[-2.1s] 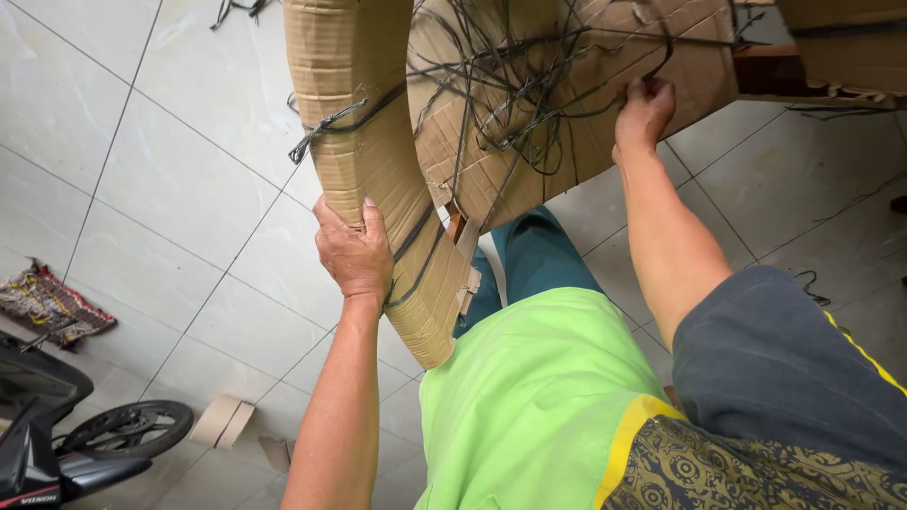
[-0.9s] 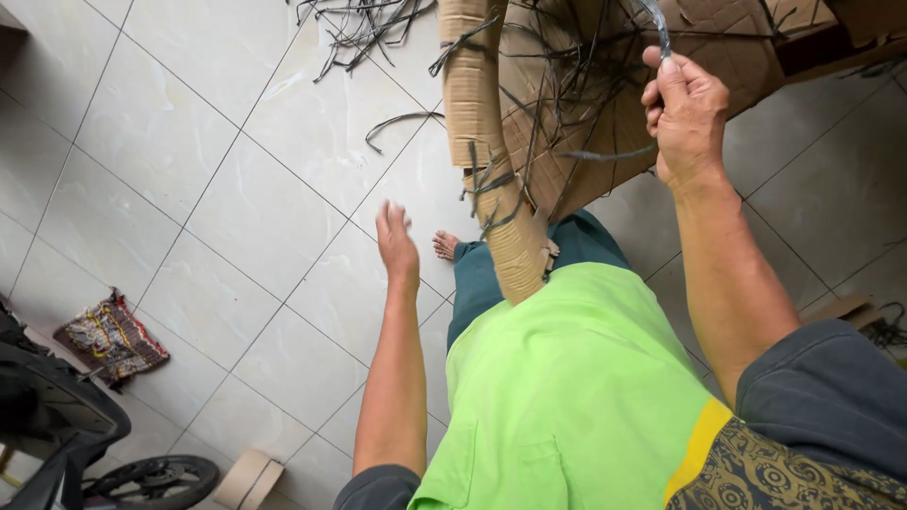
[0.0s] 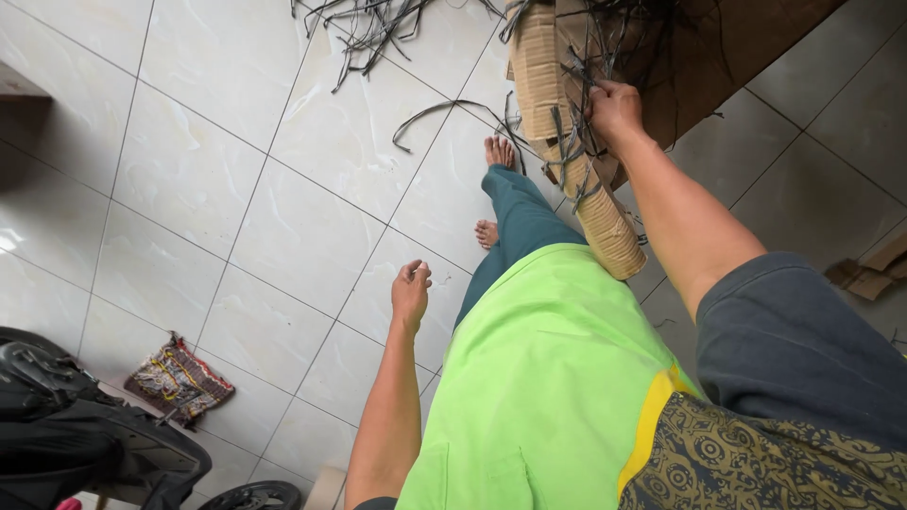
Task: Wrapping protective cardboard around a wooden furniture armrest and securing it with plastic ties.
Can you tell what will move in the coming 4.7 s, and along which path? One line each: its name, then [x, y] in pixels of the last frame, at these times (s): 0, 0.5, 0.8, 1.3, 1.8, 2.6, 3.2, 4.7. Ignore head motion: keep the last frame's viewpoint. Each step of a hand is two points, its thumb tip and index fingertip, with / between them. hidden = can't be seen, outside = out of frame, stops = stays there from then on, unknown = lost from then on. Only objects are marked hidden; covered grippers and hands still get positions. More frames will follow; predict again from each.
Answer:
black plastic tie: [588, 85] [556, 75] [557, 59] [566, 61] [484, 39] [553, 30] [548, 43] [520, 81]
left hand: [425, 265]/[419, 264] [454, 118]/[450, 129] [501, 127]/[495, 120] [434, 48]/[449, 66] [453, 31]/[470, 54] [550, 31]/[545, 49] [536, 58]/[540, 42] [470, 113]/[490, 96]
right hand: [592, 89]/[583, 91] [557, 87]/[553, 88] [553, 87]/[534, 89] [600, 61]/[596, 80] [612, 41]/[595, 46] [566, 42]/[568, 43] [567, 36]/[574, 26] [481, 101]/[481, 116]

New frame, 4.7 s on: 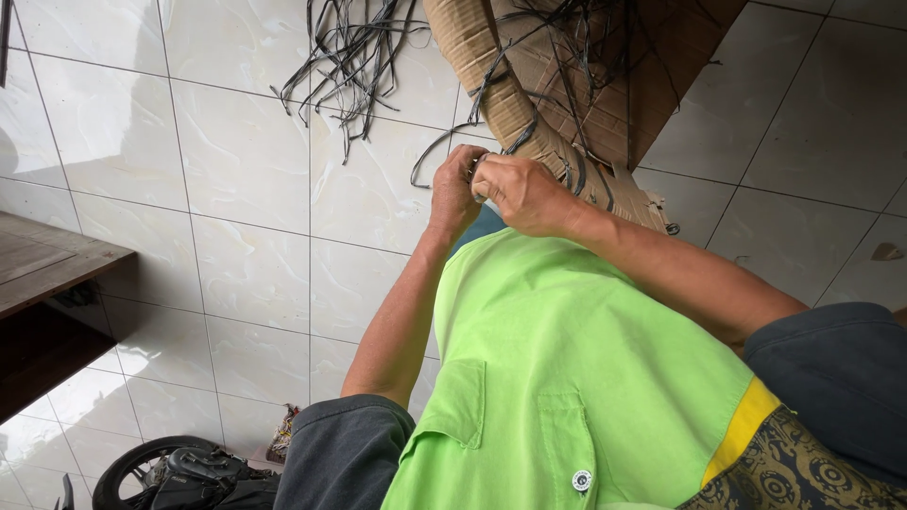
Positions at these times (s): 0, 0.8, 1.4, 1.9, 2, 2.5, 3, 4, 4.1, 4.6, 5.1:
black plastic tie: [513, 144] [530, 126] [533, 129] [507, 115] [514, 125] [497, 110] [514, 105] [509, 128] [516, 129] [510, 98] [510, 98]
left hand: [478, 180]/[490, 160] [500, 130]/[514, 131] [517, 131]/[519, 123] [515, 132]/[512, 134] [515, 126]/[507, 138] [497, 125]/[484, 106] [501, 134]/[496, 97] [503, 137]/[500, 136] [500, 145]/[495, 144] [441, 220]/[438, 218] [361, 239]/[368, 240]
right hand: [484, 183]/[489, 196] [582, 104]/[578, 120] [567, 118]/[564, 139] [516, 117]/[512, 120] [519, 111]/[524, 120] [510, 124]/[511, 120] [511, 123]/[517, 128] [510, 118]/[522, 126] [524, 105]/[534, 112] [590, 111]/[581, 117] [524, 60]/[521, 60]

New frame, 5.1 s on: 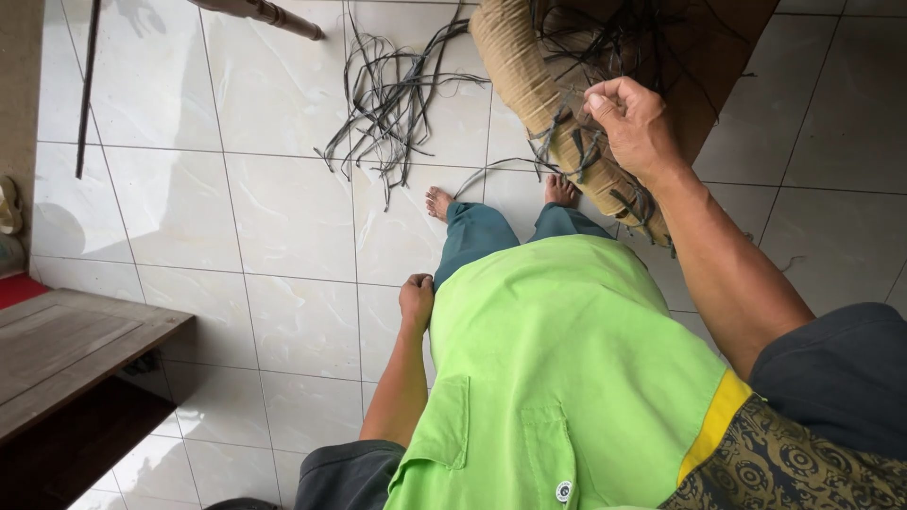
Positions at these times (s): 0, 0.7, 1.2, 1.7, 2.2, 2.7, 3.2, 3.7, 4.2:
black plastic tie: hidden hidden hidden [631, 80] [622, 69] outside outside outside outside
left hand: [426, 280]/[431, 280] [335, 245]/[342, 247] [373, 60]/[375, 66] outside outside outside outside outside outside
right hand: [592, 98]/[587, 99] [500, 89]/[534, 31] [506, 79]/[543, 23] [626, 94]/[635, 92] [622, 70]/[615, 77] outside outside outside outside

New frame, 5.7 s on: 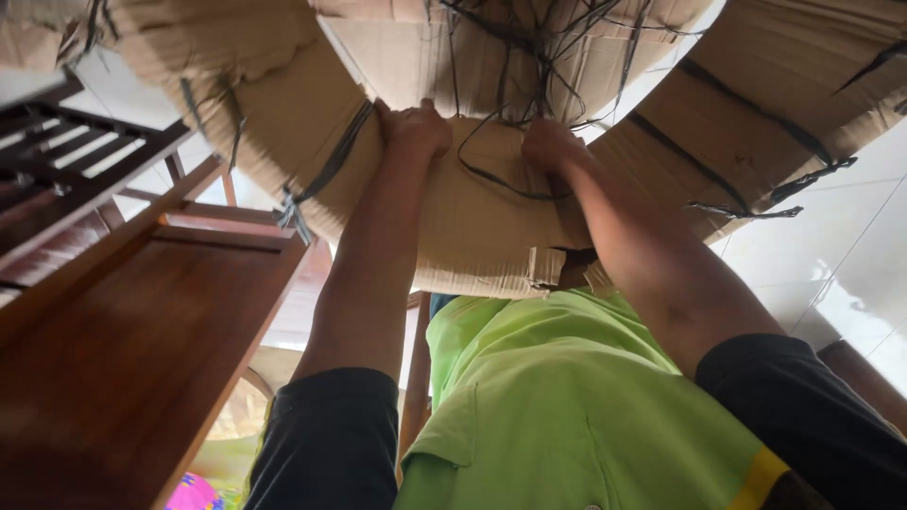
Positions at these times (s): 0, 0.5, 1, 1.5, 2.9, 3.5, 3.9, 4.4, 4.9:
black plastic tie: [496, 177] [508, 138] [533, 126] [526, 126] [542, 122] [454, 125] hidden hidden hidden
loose brown cardboard sheet: [482, 205] [481, 183] [482, 181] [474, 195] [490, 231] [440, 202] [493, 221] [471, 226] [421, 288]
left hand: [436, 126]/[425, 100] [424, 120]/[414, 80] [423, 104]/[403, 54] [470, 106]/[455, 113] [521, 213]/[484, 193] [519, 225]/[510, 211] [381, 199]/[374, 173] [437, 196]/[444, 198] [436, 317]/[450, 317]
right hand: [535, 145]/[534, 148] [536, 126]/[528, 139] [556, 104]/[548, 111] [565, 98]/[546, 94] [534, 143]/[536, 167] [450, 133]/[461, 136] [464, 136]/[477, 139] [465, 140]/[479, 142] [470, 255]/[477, 248]

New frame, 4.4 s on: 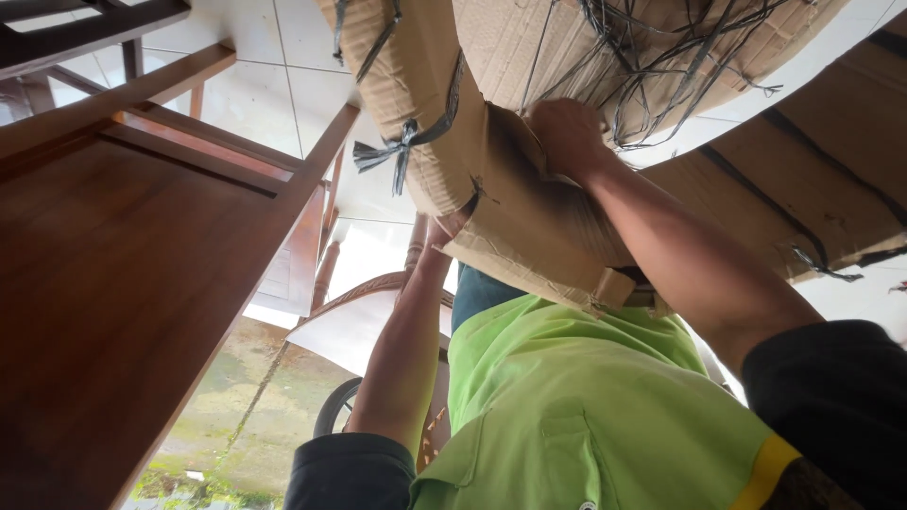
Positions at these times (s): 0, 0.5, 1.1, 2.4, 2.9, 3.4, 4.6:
black plastic tie: hidden hidden [504, 332] [498, 306] [500, 291] [492, 291] [477, 277]
loose brown cardboard sheet: [524, 227] [512, 261] [517, 274] [535, 318] [529, 311] [513, 301] [526, 308]
left hand: [476, 184]/[478, 188] [474, 318]/[483, 319] [495, 354]/[511, 338] [506, 312]/[510, 299] [486, 298]/[491, 288] [487, 290]/[497, 295] [475, 289]/[478, 290]
right hand: [530, 134]/[540, 140] [555, 263]/[557, 256] [523, 330]/[531, 331] [522, 288]/[511, 266] [512, 277]/[519, 275] [507, 292]/[515, 289] [468, 279]/[500, 271]

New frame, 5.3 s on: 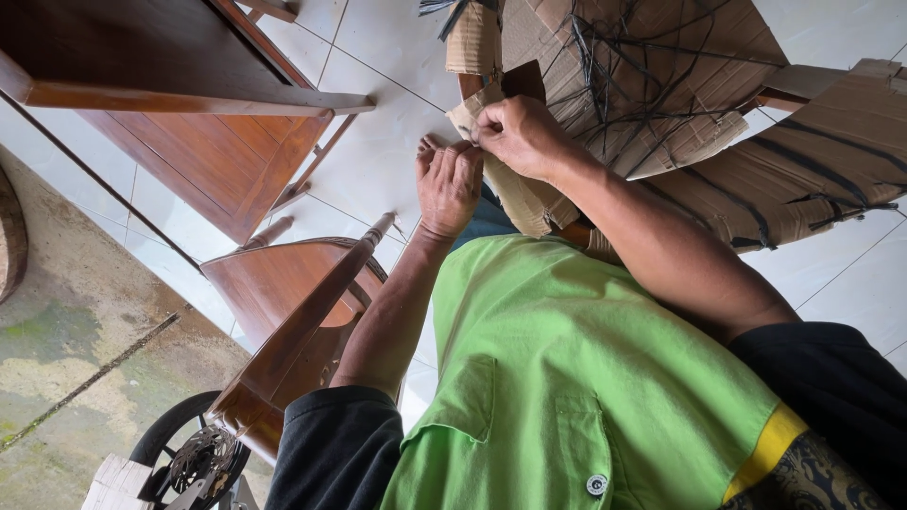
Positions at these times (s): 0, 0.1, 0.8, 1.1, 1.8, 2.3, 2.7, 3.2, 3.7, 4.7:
black plastic tie: [472, 137] [472, 137] [489, 135] [489, 133] [473, 114] [471, 126] [475, 134] [465, 125] [474, 133] [479, 140]
left hand: [476, 151]/[478, 151] [470, 148]/[476, 143] [440, 164]/[445, 170] [472, 125]/[476, 126] [481, 133]/[479, 124] [470, 130]/[469, 137] [471, 128]/[468, 141] [461, 134]/[451, 113] [468, 141]/[453, 113] [472, 148]/[472, 148]
right hand: [471, 137]/[480, 147] [472, 120]/[480, 134] [516, 107]/[507, 118] [513, 119]/[511, 125] [487, 118]/[472, 90] [488, 136]/[491, 126] [499, 134]/[503, 136] [479, 125]/[479, 124] [482, 134]/[480, 130] [491, 136]/[497, 136]

